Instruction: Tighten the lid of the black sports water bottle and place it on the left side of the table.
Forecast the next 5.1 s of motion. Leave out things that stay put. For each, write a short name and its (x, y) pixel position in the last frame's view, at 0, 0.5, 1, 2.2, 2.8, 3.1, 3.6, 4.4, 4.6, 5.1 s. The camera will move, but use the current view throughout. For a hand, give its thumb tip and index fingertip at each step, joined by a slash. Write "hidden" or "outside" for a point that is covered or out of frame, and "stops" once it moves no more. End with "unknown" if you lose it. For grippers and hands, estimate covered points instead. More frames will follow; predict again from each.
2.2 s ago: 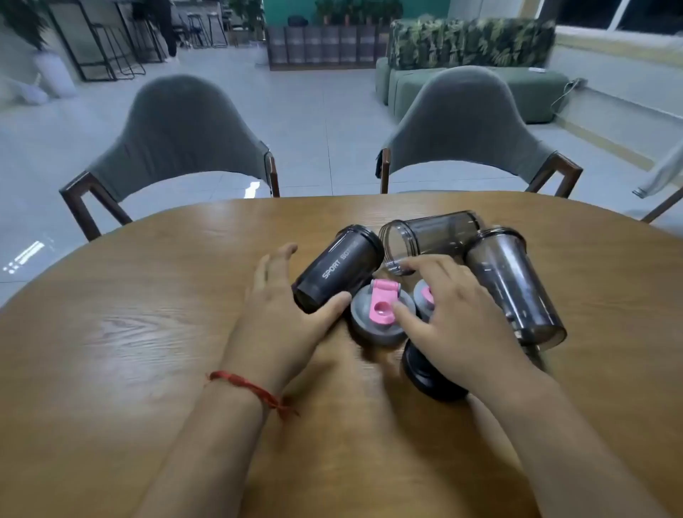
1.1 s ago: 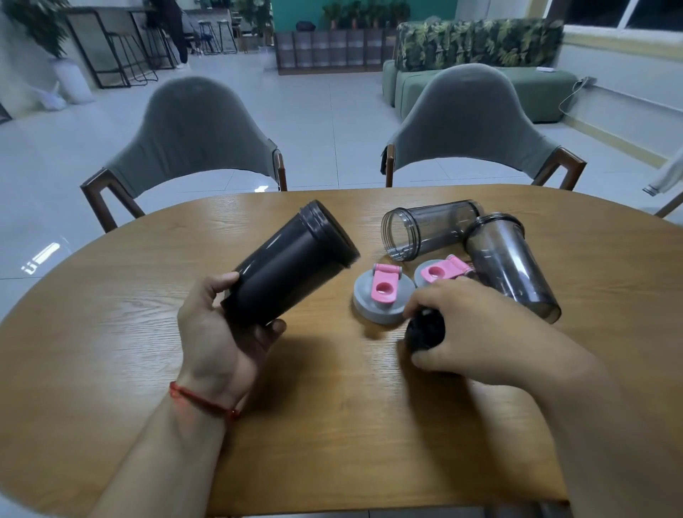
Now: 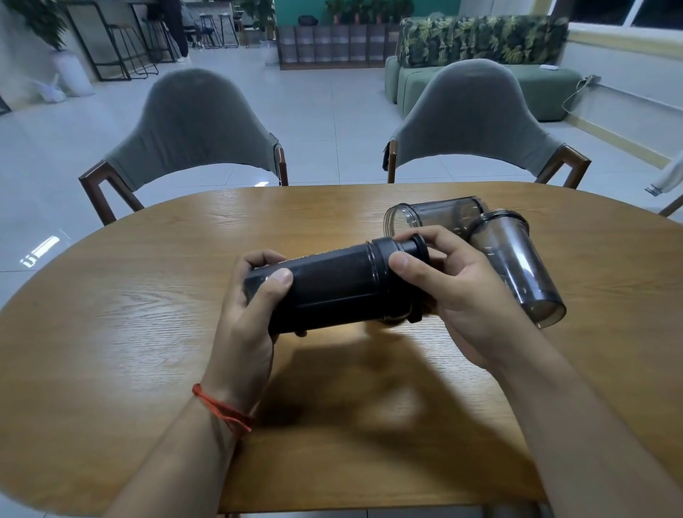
black sports bottle: (318, 288) (314, 286) (319, 301) (323, 289) (350, 276) (347, 291) (330, 297) (337, 295) stops
black bottle lid: (403, 278) (400, 278) (397, 294) (419, 277) (439, 269) (436, 277) (419, 284) (424, 279) stops
left hand: (286, 278)/(286, 264) (276, 272)/(281, 265) (287, 266)/(294, 268) (242, 242)/(301, 251) (313, 311)/(305, 245) (309, 305)/(316, 269) (292, 260)/(316, 291) (305, 284)/(320, 286) (308, 310)/(311, 280) (321, 331)/(304, 263)
right hand: (402, 261)/(397, 247) (430, 243)/(390, 234) (383, 342)/(372, 250) (391, 288)/(382, 260) (419, 254)/(395, 257) (412, 267)/(396, 261) (402, 277)/(384, 274) (404, 261)/(387, 266) (408, 252)/(384, 275) (403, 239)/(378, 274)

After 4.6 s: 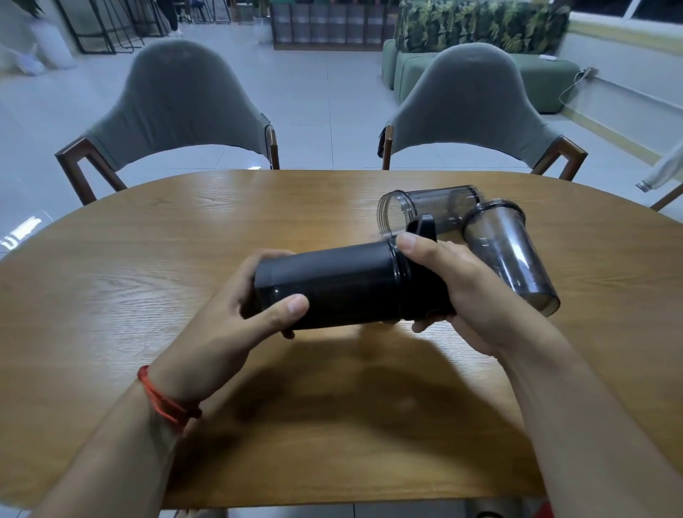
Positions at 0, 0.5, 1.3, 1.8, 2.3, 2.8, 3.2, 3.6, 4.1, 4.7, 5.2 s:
black sports bottle: (329, 285) (330, 281) (314, 269) (318, 277) (326, 276) (326, 278) (326, 282) (328, 277) (335, 277) (336, 277) (324, 278)
black bottle lid: (423, 273) (424, 269) (422, 257) (416, 262) (421, 264) (422, 263) (421, 268) (421, 267) (427, 265) (425, 264) (417, 254)
left hand: (296, 299)/(301, 268) (310, 321)/(293, 249) (261, 256)/(291, 256) (276, 275)/(296, 263) (271, 268)/(265, 218) (286, 285)/(279, 226) (276, 266)/(307, 274) (298, 289)/(295, 236) (299, 326)/(295, 248) (317, 326)/(298, 248) (300, 303)/(292, 258)
right hand: (403, 240)/(377, 264) (398, 226)/(371, 262) (406, 253)/(380, 239) (394, 250)/(377, 248) (397, 271)/(378, 252) (401, 263)/(382, 254) (401, 267)/(379, 258) (397, 248)/(378, 258) (406, 247)/(380, 257) (402, 242)/(377, 252) (395, 253)/(381, 245)

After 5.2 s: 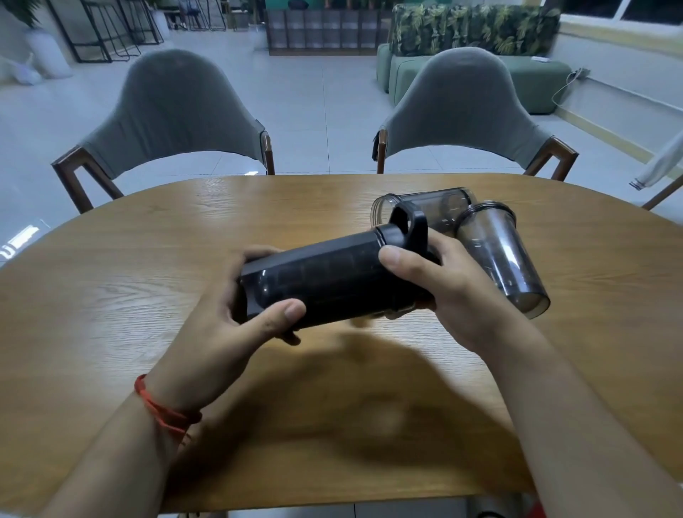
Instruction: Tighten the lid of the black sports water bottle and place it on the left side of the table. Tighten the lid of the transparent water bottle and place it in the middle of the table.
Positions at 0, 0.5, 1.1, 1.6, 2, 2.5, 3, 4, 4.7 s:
black sports bottle: (316, 282) (301, 258) (178, 244) (146, 223) stops
black bottle lid: (407, 256) (372, 203) (182, 158) (126, 161) (125, 170) stops
transparent shaker bottle: (503, 257) (503, 257) (503, 257) (503, 257) (503, 257) (503, 257) (496, 244) (362, 271) (339, 293)
grey lid with pink cap: hidden (367, 280) (367, 280) (367, 280) (367, 280) (367, 280) (361, 276) (261, 277) (250, 296)
left hand: (292, 307)/(285, 263) (254, 249)/(299, 262) (194, 275)/(152, 224) (141, 282)/(113, 250) (159, 277)/(142, 248) (311, 307)/(304, 266) (370, 308)/(353, 273) (270, 286)/(276, 247) (257, 289)/(265, 260)
right hand: (385, 256)/(372, 248) (361, 254)/(360, 220) (151, 243)/(195, 180) (121, 225)/(153, 178) (140, 241)/(174, 181) (390, 268)/(376, 234) (476, 244)/(510, 209) (377, 325)/(362, 238) (346, 339)/(318, 262)

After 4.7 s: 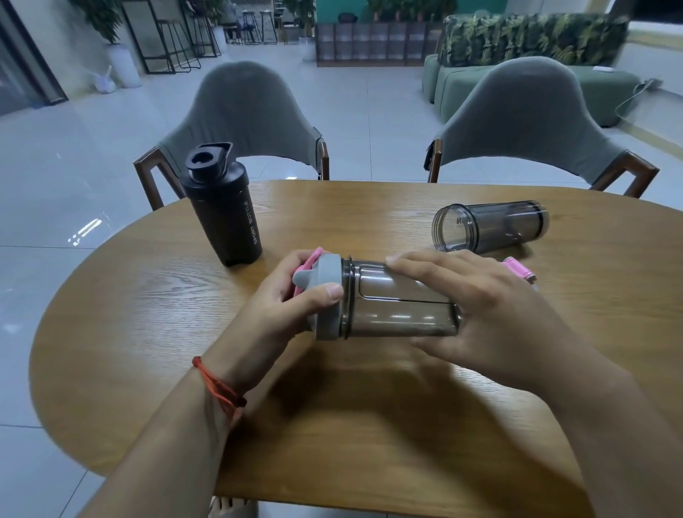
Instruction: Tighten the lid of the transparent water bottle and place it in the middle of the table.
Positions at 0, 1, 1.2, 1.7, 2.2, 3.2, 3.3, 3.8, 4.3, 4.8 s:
transparent shaker bottle: (400, 300) (400, 324) (395, 306) (384, 302) (390, 295) (380, 291) (384, 292) (385, 293) (386, 297) (389, 299)
grey lid with pink cap: (322, 295) (324, 303) (309, 293) (291, 282) (299, 281) (294, 298) (295, 292) (299, 299) (302, 299) (308, 287)
left hand: (336, 289)/(337, 261) (347, 313)/(341, 263) (331, 283)/(333, 264) (313, 291)/(313, 251) (321, 299)/(313, 247) (317, 256)/(338, 275) (319, 255)/(334, 268) (320, 255)/(347, 278) (319, 254)/(341, 278) (326, 282)/(316, 251)
right hand: (414, 347)/(392, 267) (411, 370)/(386, 281) (418, 349)/(407, 258) (424, 265)/(404, 304) (434, 256)/(415, 310) (411, 297)/(421, 255) (419, 276)/(422, 265) (414, 285)/(423, 255) (421, 269)/(418, 276) (430, 259)/(412, 291)

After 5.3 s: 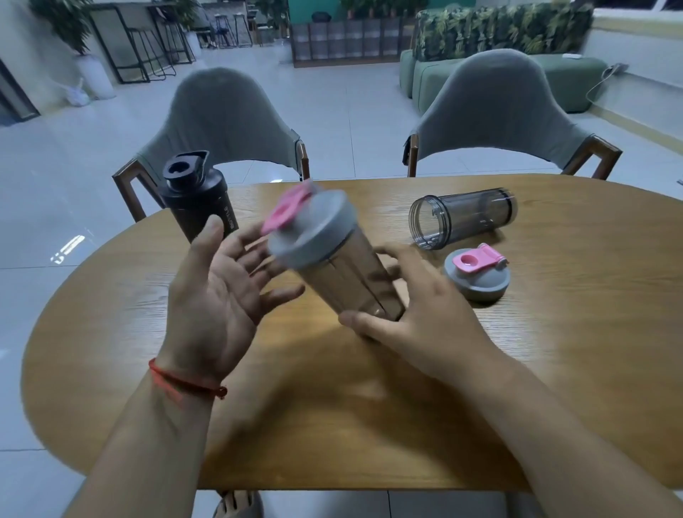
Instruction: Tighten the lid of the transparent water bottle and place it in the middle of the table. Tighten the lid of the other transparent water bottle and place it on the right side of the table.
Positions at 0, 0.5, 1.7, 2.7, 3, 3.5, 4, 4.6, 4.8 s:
transparent shaker bottle: (352, 278) (274, 249) stops
transparent shaker bottle: (462, 216) (462, 216) (462, 216) (500, 268) (498, 277) (457, 290) (452, 301) (449, 291) (443, 286)
grey lid with pink cap: (309, 224) (260, 186) (251, 187) stops
grey lid with pink cap: (477, 271) (477, 271) (394, 296) (375, 276) (377, 282) (384, 289) (379, 297) (364, 291) (349, 291)
left hand: (229, 225)/(284, 226) (256, 260)/(245, 240) (407, 300)/(386, 264) (407, 299)/(366, 252) (408, 293)/(381, 255) (409, 298)/(393, 257) (416, 322)/(394, 263) (412, 317)/(383, 261) (384, 296)/(373, 264)
right hand: (346, 315)/(368, 256) (270, 271)/(291, 229) (493, 259)/(488, 226) (496, 303)/(483, 248) (487, 314)/(491, 246) (439, 317)/(447, 249) (429, 332)/(435, 257) (445, 329)/(455, 242) (468, 323)/(477, 238)

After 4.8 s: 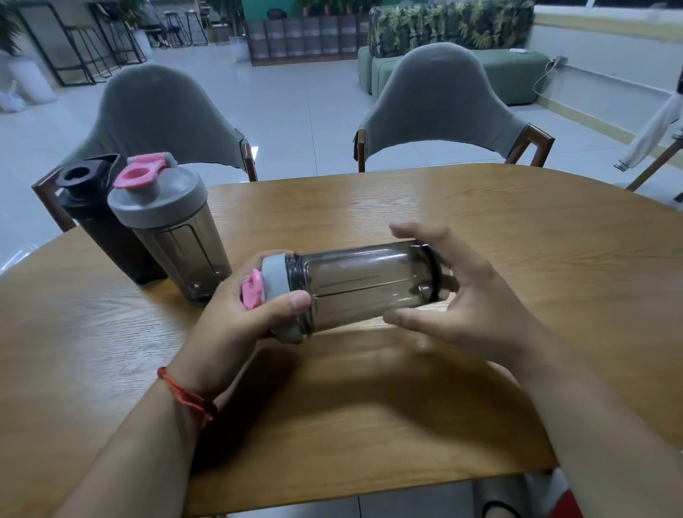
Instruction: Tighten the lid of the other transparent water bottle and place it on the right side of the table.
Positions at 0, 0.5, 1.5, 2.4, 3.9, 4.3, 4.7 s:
left hand: (301, 299)/(299, 265) (298, 285)/(309, 277) (290, 284)/(317, 290) (291, 292)/(287, 254) (302, 309)/(298, 254) (298, 292)/(281, 245) (291, 281)/(281, 249)
right hand: (393, 319)/(396, 231) (397, 325)/(396, 253) (397, 332)/(393, 256) (399, 311)/(401, 238) (405, 283)/(398, 268) (403, 272)/(394, 249) (404, 274)/(394, 242)

